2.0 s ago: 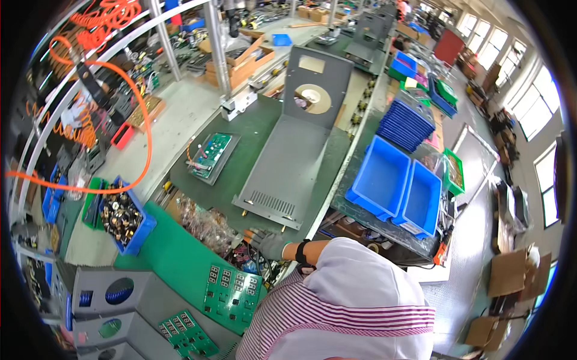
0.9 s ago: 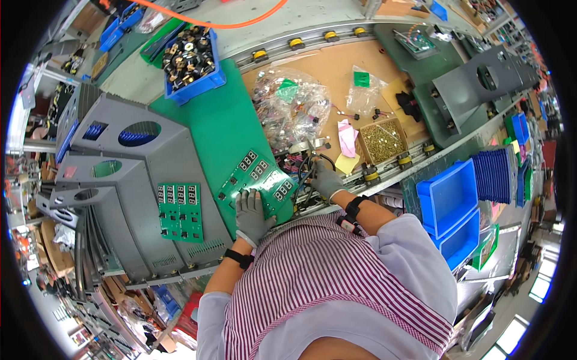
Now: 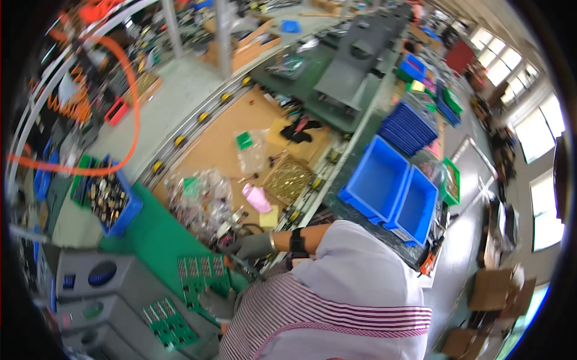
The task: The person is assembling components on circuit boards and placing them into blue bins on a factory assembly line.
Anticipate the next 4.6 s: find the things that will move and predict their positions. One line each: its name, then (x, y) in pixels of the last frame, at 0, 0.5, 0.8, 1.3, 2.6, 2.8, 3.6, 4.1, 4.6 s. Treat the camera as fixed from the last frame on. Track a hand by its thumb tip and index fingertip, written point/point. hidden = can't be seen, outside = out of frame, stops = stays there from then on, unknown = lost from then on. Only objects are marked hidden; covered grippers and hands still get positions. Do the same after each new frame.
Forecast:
green circuit board with digit displays: (206, 283) (208, 274) stops
slim metal peeling tool: (243, 266) (239, 265) (230, 239) hidden (216, 239) (214, 245) (204, 251) (190, 249) (192, 243)
clear protective film scrap: hidden hidden hidden hidden (205, 250) (203, 253) (190, 254) (181, 255) (183, 251)
left hand: (232, 288)/(208, 286) (236, 280)/(215, 276) (233, 284)/(211, 272) stops
right hand: (239, 265)/(233, 264) (248, 268)/(233, 260) (250, 237)/(233, 231) (250, 267)/(239, 266) (231, 237)/(217, 228) (232, 245)/(220, 239) (220, 251)/(206, 244) (202, 246)/(189, 240) (206, 242)/(193, 234)

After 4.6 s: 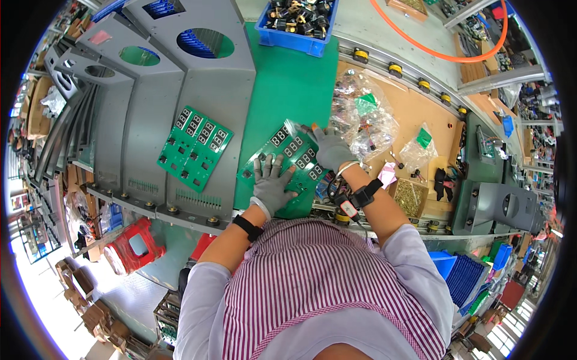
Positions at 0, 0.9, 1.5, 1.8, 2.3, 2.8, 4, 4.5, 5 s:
green circuit board with digit displays: (283, 164) (282, 164) (282, 165) (281, 165) (290, 140) (296, 104) stops
green circuit board with digit displays: (195, 148) (195, 148) (195, 148) (195, 148) (195, 148) (195, 148) (284, 188) stops
slim metal peeling tool: (308, 133) (304, 132) (303, 136) (290, 145) (361, 145) (375, 171) (338, 213) (328, 193) (335, 195)
clear protective film scrap: (292, 127) (283, 126) (283, 125) (273, 136) (349, 123) (367, 145) (325, 194) (309, 178) (312, 178)
right hand: (321, 150)/(318, 128) (318, 152)/(318, 131) (315, 154)/(315, 134) (306, 164)/(302, 146) (364, 168)/(359, 145) (375, 193)/(369, 180) (343, 235)/(346, 212) (338, 213)/(339, 198) (344, 215)/(346, 197)

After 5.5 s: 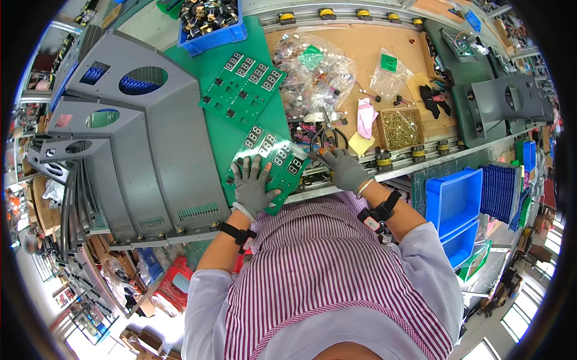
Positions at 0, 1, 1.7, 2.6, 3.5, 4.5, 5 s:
slim metal peeling tool: (318, 158) (285, 181) (295, 136) (291, 135) (291, 134) (275, 125) (274, 143)
clear protective film scrap: (290, 148) (265, 178) (269, 135) (269, 131) (271, 130) (256, 119) (248, 146)
right hand: (333, 171)/(326, 155) (315, 186)/(297, 171) (312, 149)/(306, 129) (305, 147)/(302, 133) (306, 142)/(304, 129) (291, 132)/(284, 115) (289, 157)/(280, 136)

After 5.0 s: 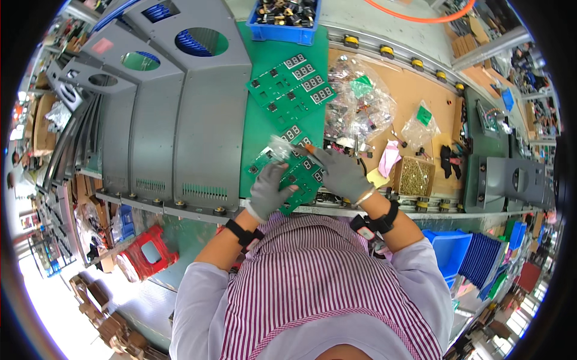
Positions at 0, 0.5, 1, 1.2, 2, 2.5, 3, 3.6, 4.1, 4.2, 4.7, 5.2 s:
green circuit board with digit displays: (288, 166) (288, 173) (288, 173) (288, 173) (288, 173) (291, 169) (318, 187) (418, 249) (412, 293) (411, 294) (444, 288) (446, 265)
narrow green circuit board half with two displays: hidden hidden hidden hidden hidden hidden hidden hidden hidden (420, 303) (444, 326) (444, 307)
slim metal peeling tool: (307, 154) (328, 174) (336, 180) (350, 220) (371, 171) hidden hidden hidden hidden hidden hidden hidden
clear protective film scrap: (279, 148) (243, 221) (195, 233) (178, 205) hidden hidden hidden hidden hidden hidden hidden hidden
left hand: (296, 189)/(288, 164) (243, 228)/(237, 220) (188, 231)/(191, 230) (185, 213)/(182, 211) (260, 228)/(262, 221) (267, 198)/(269, 196) (257, 238)/(277, 202) (364, 238)/(374, 236) (383, 288)/(388, 275) (389, 290)/(390, 279) (428, 281)/(428, 275) (420, 259)/(427, 260)
right hand: (316, 172)/(314, 150) (340, 181)/(318, 163) (342, 195)/(335, 183) (351, 233)/(343, 219) (364, 182)/(378, 167) (316, 162)/(321, 145) (341, 186)/(329, 172) (403, 275)/(411, 246) (384, 294)/(403, 283) (391, 297)/(408, 286) (427, 307)/(432, 303) (429, 294)/(428, 291)

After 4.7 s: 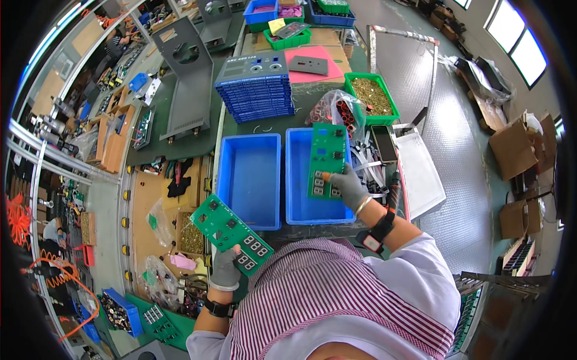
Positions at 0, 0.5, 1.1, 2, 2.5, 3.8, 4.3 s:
green circuit board with digit displays: (231, 235) (225, 218) (216, 205) (209, 212) (193, 205) (227, 220) (233, 217)
narrow green circuit board half with two displays: (326, 162) (323, 141) (317, 149) (302, 147) stops
gray and blue ARC 400 front panel: (252, 68) (252, 68) (252, 68) (253, 68) (235, 59) (211, 188) (213, 181)
left hand: (239, 247)/(245, 234) (236, 242)/(236, 231) (222, 223)/(226, 211) (214, 226)/(217, 213) (196, 216)/(199, 200) (198, 209)/(217, 192) (211, 216)/(230, 197)
right hand: (322, 179)/(323, 163) (327, 151)/(327, 149) (323, 169)/(335, 163) (288, 71)/(293, 81) (273, 46)/(271, 52) (251, 135)/(251, 136) (244, 147)/(245, 139)

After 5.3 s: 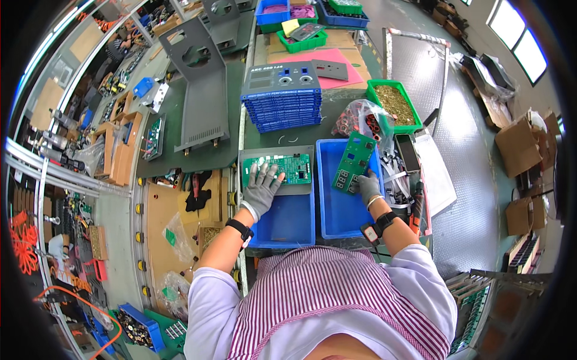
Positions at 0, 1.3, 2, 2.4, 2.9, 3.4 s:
narrow green circuit board half with two displays: (353, 162) (249, 207) (246, 223) (248, 214) hidden hidden
gray and blue ARC 400 front panel: (280, 79) (280, 79) (283, 72) (243, 136) (271, 215) (273, 219)
left hand: (272, 188)/(281, 171) (244, 216)/(249, 203) (243, 230)/(240, 215) (234, 213)/(237, 197) unknown
right hand: (359, 178)/(367, 169) (316, 112)/(319, 120) (312, 72)/(323, 76) (297, 85)/(288, 91) (288, 148)/(281, 148) (294, 152)/(290, 151)

